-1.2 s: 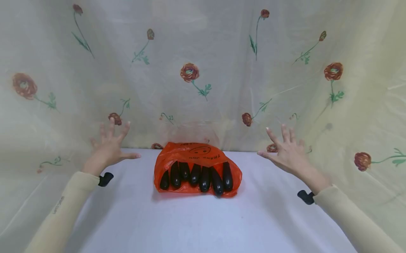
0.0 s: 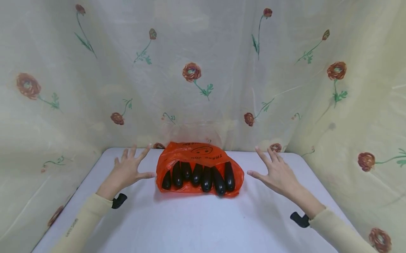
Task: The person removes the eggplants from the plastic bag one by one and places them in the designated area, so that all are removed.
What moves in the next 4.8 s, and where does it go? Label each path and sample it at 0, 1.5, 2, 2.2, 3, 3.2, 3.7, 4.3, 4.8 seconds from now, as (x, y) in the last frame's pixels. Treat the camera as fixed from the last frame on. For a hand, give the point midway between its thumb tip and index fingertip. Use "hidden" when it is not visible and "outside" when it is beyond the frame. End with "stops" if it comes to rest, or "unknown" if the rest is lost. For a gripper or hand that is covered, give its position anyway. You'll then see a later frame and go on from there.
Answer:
left hand: (161, 158) (176, 178) (180, 175) (179, 173) (175, 171) (175, 172) (179, 173) (182, 176) (183, 176)
right hand: (254, 158) (242, 177) (236, 179) (236, 180) (234, 176) (235, 176) (237, 173) stops

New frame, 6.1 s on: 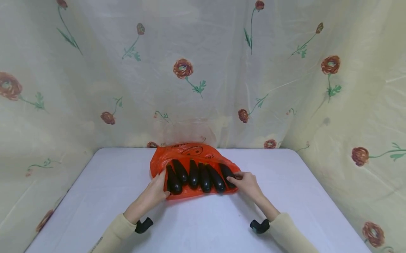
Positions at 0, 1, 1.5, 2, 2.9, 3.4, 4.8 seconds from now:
dark purple eggplant: (228, 176) (229, 176) (230, 178) (231, 177) (236, 176) (241, 175) (251, 167)
right hand: (234, 173) (236, 176) (237, 178) (238, 177) (244, 176) (249, 175) (257, 168)

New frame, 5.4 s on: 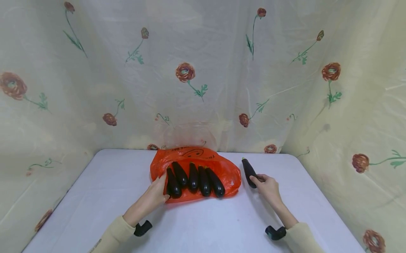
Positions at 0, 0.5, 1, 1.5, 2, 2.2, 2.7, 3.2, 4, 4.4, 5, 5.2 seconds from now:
right hand: (254, 173) (254, 176) (255, 177) (257, 178) (260, 178) (261, 178) (261, 179) (263, 177) (263, 174) (262, 170) (255, 167) (253, 166)

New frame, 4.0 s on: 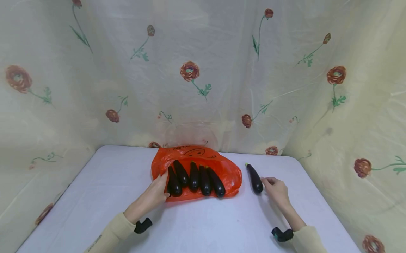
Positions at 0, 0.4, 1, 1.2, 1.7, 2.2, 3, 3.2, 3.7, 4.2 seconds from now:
right hand: (264, 176) (263, 172) (257, 168) (255, 167) (249, 164) (243, 162) (233, 163) (230, 164) (227, 169) (224, 173)

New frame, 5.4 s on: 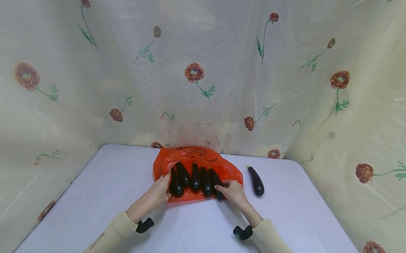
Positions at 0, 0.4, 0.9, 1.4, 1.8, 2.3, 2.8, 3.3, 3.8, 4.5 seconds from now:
dark purple eggplant: (217, 184) (217, 183) (219, 182) (221, 179) (224, 181) (227, 182) (232, 182) (238, 180) (246, 176) (259, 175)
right hand: (221, 182) (222, 182) (224, 179) (227, 178) (230, 178) (233, 180) (237, 180) (245, 178) (252, 175) (264, 174)

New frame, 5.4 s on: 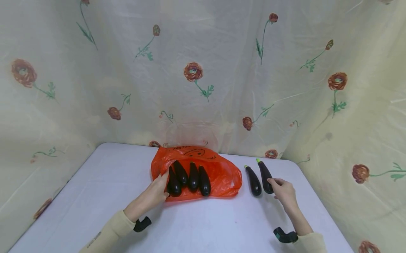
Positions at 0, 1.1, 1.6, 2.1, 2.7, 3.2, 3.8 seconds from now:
left hand: (177, 177) (177, 176) (175, 175) (171, 180) stops

